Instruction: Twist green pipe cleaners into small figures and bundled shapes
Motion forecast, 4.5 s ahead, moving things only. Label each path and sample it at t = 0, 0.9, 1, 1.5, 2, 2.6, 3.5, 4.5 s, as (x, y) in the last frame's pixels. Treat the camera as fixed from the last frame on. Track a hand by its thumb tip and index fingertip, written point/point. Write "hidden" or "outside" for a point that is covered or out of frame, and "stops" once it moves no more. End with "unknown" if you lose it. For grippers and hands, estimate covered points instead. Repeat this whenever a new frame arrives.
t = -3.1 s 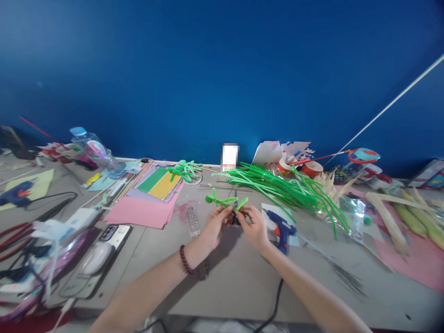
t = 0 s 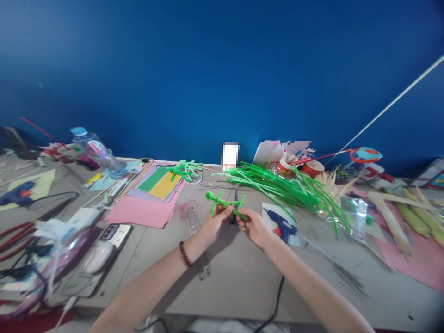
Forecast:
right hand: (238, 211)/(239, 214) (239, 209)/(238, 210) (244, 210)/(239, 209) (243, 218)/(234, 211) (237, 209)/(237, 212) (239, 206)/(240, 209) (236, 211)/(237, 214) (248, 215)/(241, 208)

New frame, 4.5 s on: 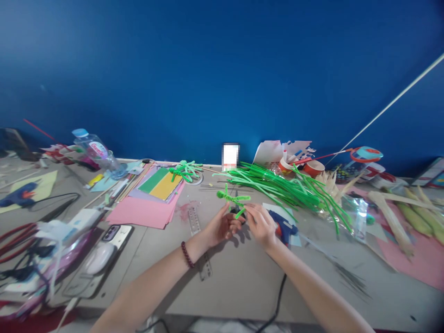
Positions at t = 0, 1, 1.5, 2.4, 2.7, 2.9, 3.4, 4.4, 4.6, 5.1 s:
green pipe cleaner stick figure: (233, 200) (224, 207) (225, 205) (225, 206) (227, 207) (226, 207) (225, 205) (230, 201) (229, 202) (228, 204)
left hand: (231, 203)/(242, 220) (236, 211)/(234, 214) (234, 209)/(236, 208) (233, 208)/(229, 209) unknown
right hand: (249, 215)/(242, 209) (238, 211)/(238, 214) (236, 210)/(237, 211) (235, 213)/(234, 212) (236, 213)/(236, 215) (239, 210)/(240, 213) (238, 208)/(240, 214) (245, 215)/(237, 210) (240, 217)/(234, 214) (238, 218)/(235, 218)

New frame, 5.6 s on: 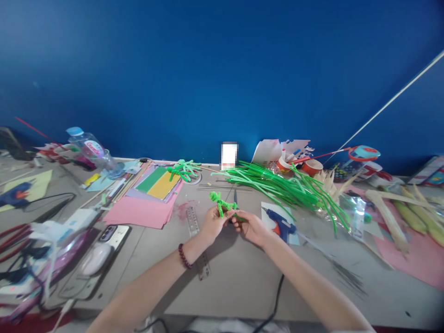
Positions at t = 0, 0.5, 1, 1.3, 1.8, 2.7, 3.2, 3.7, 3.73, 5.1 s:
left hand: (237, 210)/(230, 216) (233, 208)/(228, 212) (229, 205)/(233, 213) (233, 208)/(233, 212) (233, 209)/(229, 213) (227, 204)/(232, 211) (232, 206)/(230, 210) stops
right hand: (234, 213)/(235, 214) (239, 214)/(234, 214) (245, 211)/(239, 209) (241, 217)/(233, 214) (236, 211)/(236, 212) (239, 222)/(230, 218) (240, 212)/(236, 212) (238, 208)/(238, 209) (237, 208)/(238, 209) (238, 219)/(230, 214)

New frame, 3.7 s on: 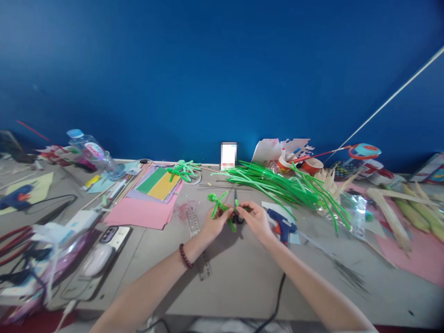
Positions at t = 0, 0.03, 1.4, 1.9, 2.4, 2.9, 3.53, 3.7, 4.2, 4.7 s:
left hand: (234, 209)/(232, 212) (234, 209)/(232, 212) (233, 208)/(227, 212) (233, 209)/(228, 213) (233, 207)/(231, 214) (238, 213)/(240, 220) (234, 210)/(230, 215) (233, 209)/(228, 216) (233, 209)/(232, 214) (230, 205)/(227, 211)
right hand: (238, 208)/(238, 209) (237, 208)/(238, 209) (239, 218)/(230, 214) (235, 211)/(236, 214) (238, 208)/(238, 210) (246, 214)/(239, 208) (238, 216)/(235, 216) (235, 214)/(237, 215) (235, 211)/(238, 211) (243, 216)/(235, 212)

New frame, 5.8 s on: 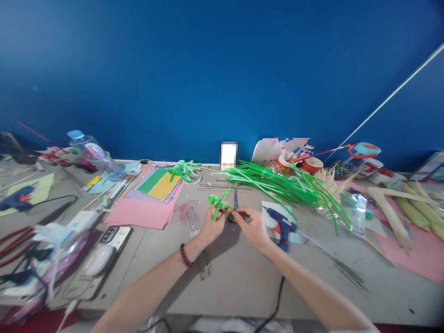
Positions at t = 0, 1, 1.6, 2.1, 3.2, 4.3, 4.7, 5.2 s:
right hand: (234, 212)/(234, 216) (235, 213)/(234, 208) (235, 210)/(237, 211) (233, 214)/(230, 210) (236, 209)/(233, 208) (243, 209)/(235, 207) (239, 214)/(230, 210) (236, 210)/(234, 211)

